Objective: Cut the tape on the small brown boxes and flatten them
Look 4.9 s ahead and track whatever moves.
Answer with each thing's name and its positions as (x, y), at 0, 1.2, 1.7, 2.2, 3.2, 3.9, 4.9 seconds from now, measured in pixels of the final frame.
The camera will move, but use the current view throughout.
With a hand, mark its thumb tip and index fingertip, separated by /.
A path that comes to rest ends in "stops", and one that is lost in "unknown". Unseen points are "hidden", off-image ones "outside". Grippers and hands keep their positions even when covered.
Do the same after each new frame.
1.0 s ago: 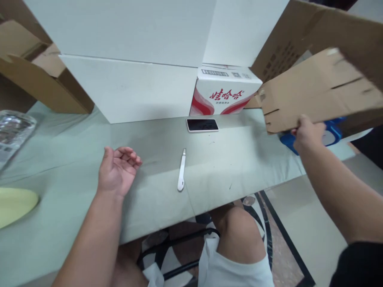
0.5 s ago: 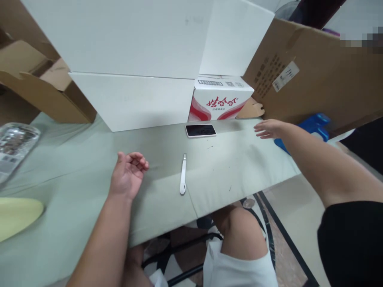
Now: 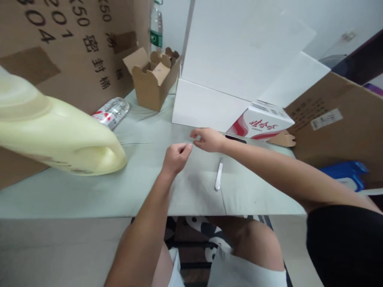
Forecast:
small brown box with clear tape: (151, 82) (187, 166) (172, 170) (179, 166) (193, 157) (212, 159) (204, 156)
white utility knife: (218, 175) (218, 175) (218, 175) (218, 175) (218, 175) hidden (229, 168)
left hand: (192, 145)/(180, 156) (161, 134)/(151, 122) (151, 120)/(170, 129) (150, 125)/(174, 134) (181, 137)/(182, 133) (202, 162)/(194, 169) (207, 154)/(213, 155)
right hand: (196, 144)/(190, 140) (226, 189)/(226, 182) (229, 226)/(220, 204) (229, 209)/(233, 172) (237, 170)/(229, 161) (246, 177)/(238, 161) (228, 178)/(222, 171)

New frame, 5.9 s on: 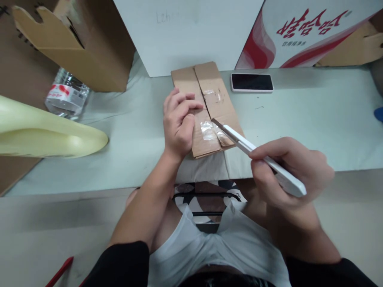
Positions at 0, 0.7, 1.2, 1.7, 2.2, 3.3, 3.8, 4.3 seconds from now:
small brown box with clear tape: (206, 110) (206, 109) (208, 109) (208, 109) (208, 109) (208, 109) (208, 109) (198, 103)
white utility knife: (260, 158) (252, 156) (257, 160) (264, 165) (269, 172) (271, 171) (269, 174) (300, 127)
left hand: (192, 109)/(202, 110) (190, 111)/(202, 111) (191, 110)/(200, 111) (188, 112)/(201, 111) (187, 113)/(201, 109) (198, 116)/(198, 112) (195, 115)/(198, 113) (181, 108)/(180, 103)
right hand: (253, 160)/(247, 164) (249, 161)/(246, 167) (250, 162)/(247, 168) (253, 166)/(250, 171) (253, 171)/(252, 175) (260, 170)/(258, 176) (260, 173)/(259, 178) (278, 128)/(274, 125)

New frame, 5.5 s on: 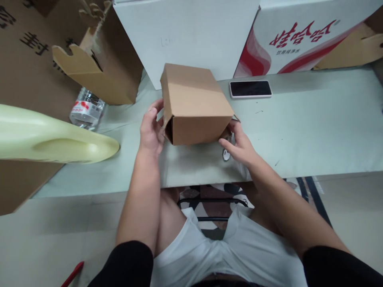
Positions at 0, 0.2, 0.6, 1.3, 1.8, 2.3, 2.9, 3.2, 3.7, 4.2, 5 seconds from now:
small brown box with clear tape: (196, 105) (204, 108) (208, 112) (206, 106) (208, 113) (198, 138) (185, 101) (189, 104) outside (362, 39) (362, 39)
left hand: (153, 105)/(163, 101) (164, 108)/(173, 107) (167, 106)/(173, 116) (169, 117)/(173, 118) (154, 113)/(166, 128) unknown
right hand: (218, 140)/(218, 120) (219, 137)/(219, 133) (219, 143)/(219, 137) (226, 131)/(240, 119) (254, 118)/(243, 124) (255, 121)/(246, 127) (253, 122)/(248, 112) (244, 128)/(240, 125) outside unknown

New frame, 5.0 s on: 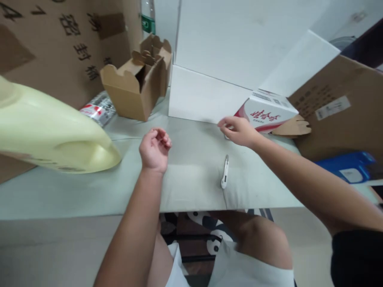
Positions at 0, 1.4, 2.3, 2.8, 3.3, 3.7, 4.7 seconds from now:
small brown box with black scribbles: (133, 89) (204, 156) (191, 152) (192, 159) (187, 124) (203, 137) (192, 143)
left hand: (158, 130)/(161, 133) (202, 140)/(196, 141) (183, 129)/(179, 118) (182, 136)/(193, 133) (171, 122)/(183, 136) (200, 155)/(196, 167) (200, 135)/(193, 126)
right hand: (222, 129)/(218, 128) (228, 178)/(234, 170) (230, 176)/(252, 153) (234, 172)/(229, 156) (239, 181)/(238, 153) (242, 179)/(241, 160) (220, 193)/(215, 177)

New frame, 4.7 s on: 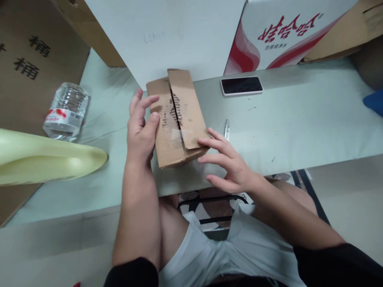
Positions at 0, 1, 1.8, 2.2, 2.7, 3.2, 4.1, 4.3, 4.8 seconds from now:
white utility knife: (227, 132) (227, 132) (227, 132) (227, 132) (225, 144) (270, 126) (222, 179) (215, 183) (243, 191)
left hand: (161, 109)/(156, 98) (177, 131)/(176, 117) (176, 126)/(175, 123) (174, 130)/(174, 121) (177, 133)/(174, 123) (179, 132)/(176, 121) (185, 132)/(179, 121) stops
right hand: (206, 178)/(192, 162) (210, 163)/(200, 145) (206, 157)/(196, 146) (207, 156)/(197, 145) (217, 142)/(219, 129) (252, 120)/(241, 108) (195, 149)/(198, 149) (194, 151)/(197, 154) (201, 161)/(205, 168)

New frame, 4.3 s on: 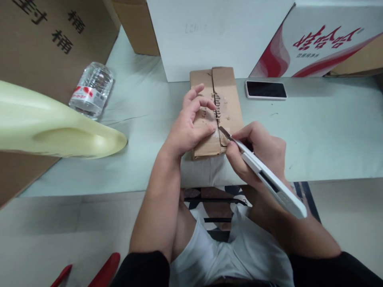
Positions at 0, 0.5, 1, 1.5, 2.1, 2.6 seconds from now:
small brown box with black scribbles: (215, 113) (216, 112) (217, 112) (212, 109) (211, 104) (213, 100)
white utility knife: (264, 174) (303, 183) (247, 141) (250, 139) stops
left hand: (216, 124)/(212, 112) (217, 122)/(210, 113) (221, 130)/(207, 114) (213, 125)/(205, 109) (212, 119)/(201, 111) (185, 98)/(184, 104)
right hand: (230, 143)/(236, 146) (240, 152)/(243, 161) (244, 132)/(242, 125) (240, 134)/(236, 122) (239, 143)/(239, 121) (248, 135)/(239, 117)

